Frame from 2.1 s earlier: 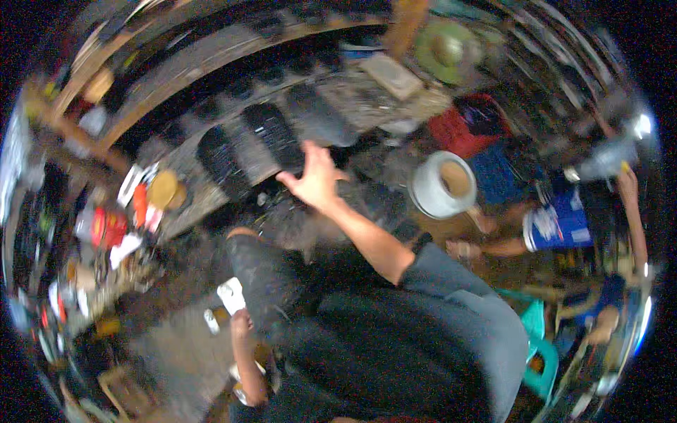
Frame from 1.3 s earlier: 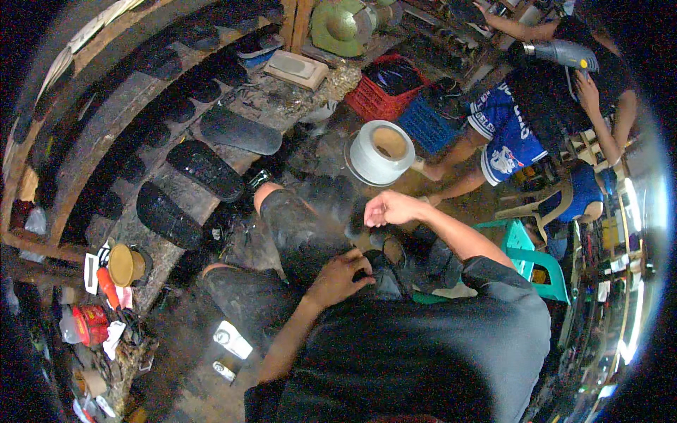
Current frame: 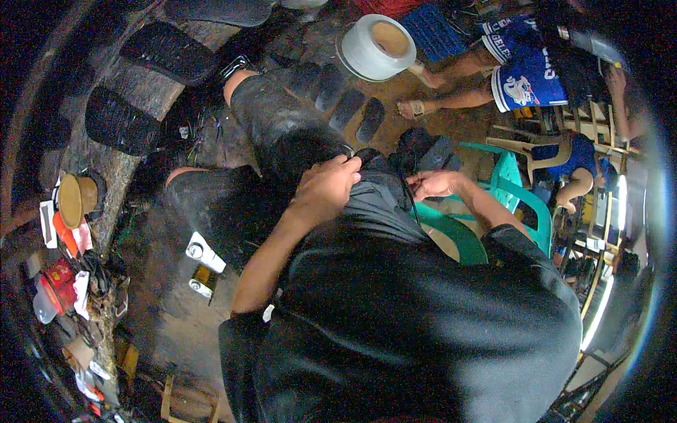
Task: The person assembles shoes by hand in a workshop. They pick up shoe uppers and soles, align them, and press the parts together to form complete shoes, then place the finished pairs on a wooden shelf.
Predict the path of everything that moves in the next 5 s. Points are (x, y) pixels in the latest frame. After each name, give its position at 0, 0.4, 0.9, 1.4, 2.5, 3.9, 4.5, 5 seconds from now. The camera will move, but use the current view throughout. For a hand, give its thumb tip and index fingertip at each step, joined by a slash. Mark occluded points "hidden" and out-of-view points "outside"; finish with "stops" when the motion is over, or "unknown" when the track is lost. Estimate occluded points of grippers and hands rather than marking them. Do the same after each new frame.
black treaded rubber sole: (122, 121) (122, 121) (122, 121) (122, 121) (122, 121) (122, 121) (120, 121) (108, 145)
black treaded rubber sole: (169, 53) (169, 53) (169, 53) (169, 53) (169, 53) (169, 53) (161, 48) (124, 91)
left hand: (359, 174)/(352, 170) (355, 176)/(349, 174) (356, 173)/(348, 170) (363, 176)/(356, 170) (369, 152)/(367, 145) (235, 113)/(236, 122) (164, 119)/(111, 144) (149, 148)/(103, 179)
right hand: (411, 198)/(402, 190) (403, 186)/(389, 174) (393, 183)/(384, 179) (395, 183)/(383, 182) (385, 194)/(379, 195) (415, 174)/(410, 177) (184, 90)/(189, 33) (145, 139)/(147, 73)

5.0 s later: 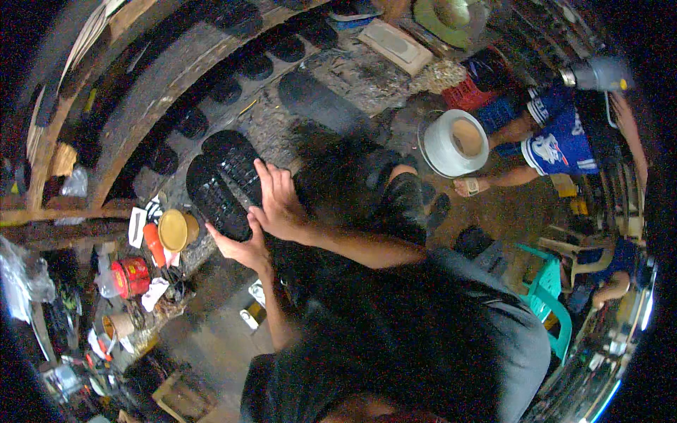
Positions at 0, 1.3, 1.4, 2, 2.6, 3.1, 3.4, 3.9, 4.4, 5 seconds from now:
black treaded rubber sole: (216, 199) (205, 213) (205, 213) (205, 213) (205, 213) (211, 210) stops
black treaded rubber sole: (241, 169) (215, 184) (215, 184) (215, 184) (215, 184) (234, 187) (236, 187) (236, 182) stops
smooth dark grey insole: (325, 106) (218, 183) (213, 184) (159, 196) (167, 201) stops
can with yellow lid: (177, 229) (177, 233) (178, 232) (177, 254) stops
left hand: (250, 213)/(206, 223) (211, 229)/(170, 256) (210, 226)/(168, 253) (200, 246)/(164, 264) (229, 257)/(192, 277) (246, 233)/(208, 237) (247, 234)/(205, 245) (320, 240)/(323, 239) (325, 219)/(326, 206) (334, 220)/(331, 206)
right hand: (251, 210)/(261, 160) (234, 214)/(250, 163) (228, 216)/(243, 164) (166, 223)/(176, 173) (260, 207)/(275, 153) (249, 224)/(265, 176) (253, 229)/(268, 178) (325, 206)/(332, 204) (341, 215)/(341, 215) (334, 236)/(335, 232)

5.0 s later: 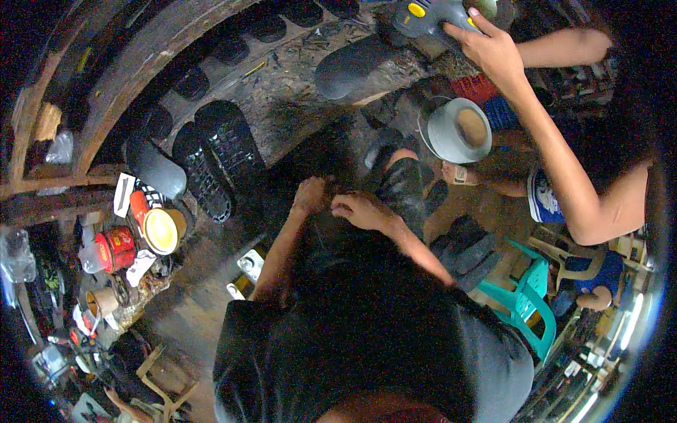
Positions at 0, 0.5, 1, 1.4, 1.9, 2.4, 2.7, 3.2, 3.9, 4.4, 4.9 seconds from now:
black treaded rubber sole: (202, 172) (202, 172) (202, 172) (202, 172) (203, 176) (210, 161) (207, 156) stops
black treaded rubber sole: (233, 148) (233, 148) (233, 148) (233, 148) (235, 152) (247, 140) (245, 137) (245, 137) (245, 137) (362, 69) (365, 71)
smooth dark grey insole: (358, 67) (358, 67) (358, 67) (358, 67) (358, 67) (358, 67) (358, 67) (364, 57) (296, 144) (223, 164) (253, 152)
left hand: (332, 195)/(330, 181) (346, 187)/(340, 183) (325, 185)/(329, 179) (229, 219)/(219, 220) (239, 204)/(216, 205) (242, 198)/(220, 195) (247, 212)/(243, 203) (362, 84)/(331, 50) (333, 213)/(252, 173) (276, 203)/(211, 191) (295, 197)/(228, 179)
right hand: (333, 212)/(334, 208) (336, 214)/(337, 207) (320, 198)/(321, 200) (252, 209)/(258, 145) (261, 204)/(270, 148) (261, 190)/(280, 137) (311, 153)/(323, 127) (350, 184)/(357, 178) (282, 188)/(282, 178) (356, 109)/(356, 116) (359, 96)/(353, 114)

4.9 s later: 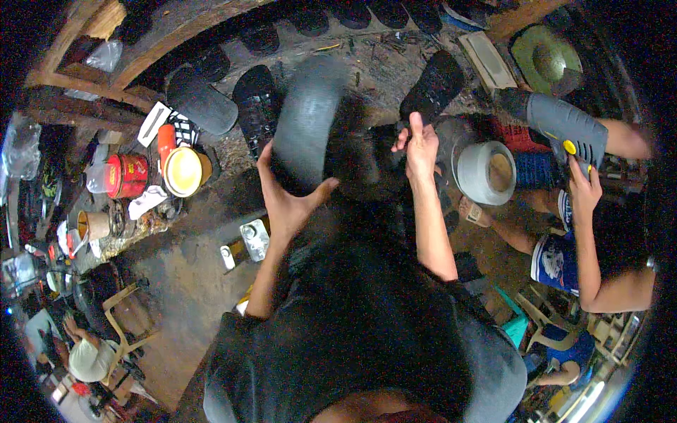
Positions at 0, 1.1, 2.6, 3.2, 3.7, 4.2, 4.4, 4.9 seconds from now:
black treaded rubber sole: (256, 109) (256, 109) (373, 80) (366, 82) stops
smooth dark grey insole: (203, 102) (203, 102) (203, 102) (203, 102) (196, 101) (295, 143) (348, 167) (455, 199)
smooth dark grey insole: (308, 125) (405, 147) (222, 133) (226, 156) (205, 179) (212, 171) (235, 130) (241, 106)
left hand: (333, 182)/(273, 142) (340, 101)/(313, 55) (231, 126)/(209, 123) (238, 158)/(222, 139) (239, 195)/(216, 169) (226, 177)/(206, 151) (252, 142)/(215, 127) (266, 121)/(213, 100)
right hand: (418, 108)/(406, 123) (383, 229)/(407, 166) (365, 115)/(364, 125) (311, 161)/(309, 152) (217, 131)/(226, 83) (328, 188)/(347, 142) (381, 222)/(398, 180) (446, 242)/(475, 230)

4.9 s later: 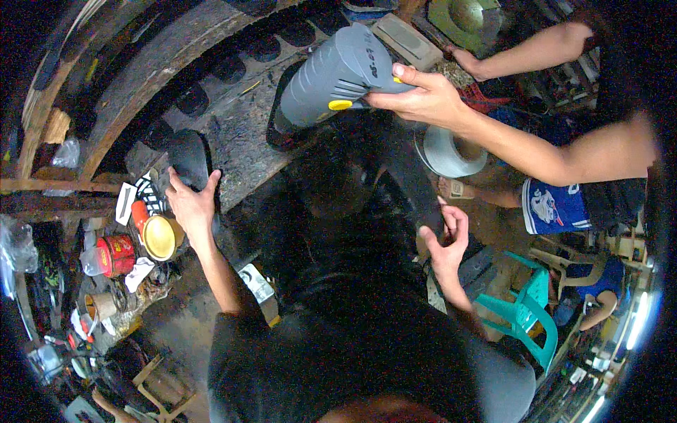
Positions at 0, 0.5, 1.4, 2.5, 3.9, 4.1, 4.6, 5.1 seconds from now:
black treaded rubber sole: (284, 114) (284, 114) (227, 172) (211, 270) (351, 190) (364, 206) (316, 228) (268, 236)
smooth dark grey insole: (410, 185) (414, 143) (421, 148) (365, 83) stops
smooth dark grey insole: (191, 167) (193, 174) (191, 178) (191, 178) (183, 178) (182, 193) (255, 241) (236, 200)
left hand: (217, 173)/(168, 169) (214, 174)/(170, 169) (225, 209)/(170, 198) (203, 300)/(170, 258) (182, 205)/(174, 212) (138, 223)/(129, 224) (188, 226)/(216, 197) (171, 215)/(212, 164)
right hand: (420, 228)/(446, 206) (421, 186)/(447, 176) (425, 190)/(452, 183) (301, 163)/(300, 156) (356, 191)/(346, 175) (363, 186)/(342, 182) (319, 201)/(309, 186) (283, 202)/(265, 174)

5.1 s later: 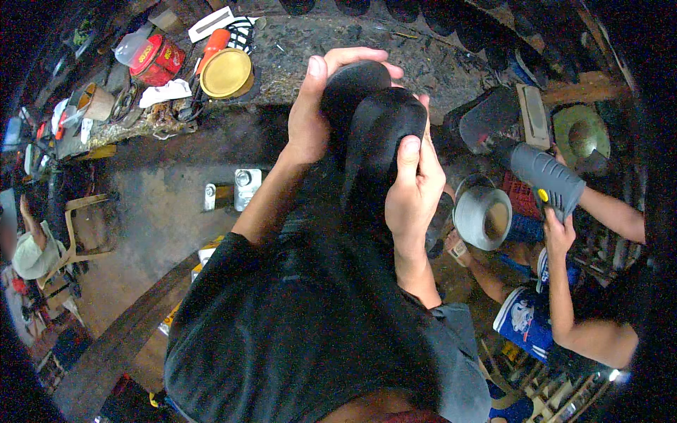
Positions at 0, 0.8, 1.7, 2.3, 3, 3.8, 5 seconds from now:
black treaded rubber sole: (379, 153) (378, 153) (377, 153) (348, 148) (379, 116) (478, 105) (464, 102)
smooth dark grey insole: (345, 100) (361, 122) (360, 124) (337, 134) (365, 86) (451, 75) (440, 61)
left hand: (306, 50)/(380, 53) (338, 66)/(413, 86) (338, 71)/(407, 89) (346, 117)/(360, 96) (342, 78)/(362, 90) (404, 155)/(403, 98) (423, 125)/(414, 79)
right hand: (411, 139)/(410, 105) (413, 146)/(422, 108) (403, 142)/(407, 113) (372, 138)/(379, 111) (428, 107)/(451, 56) (496, 128)/(502, 105) (474, 129)/(484, 106)

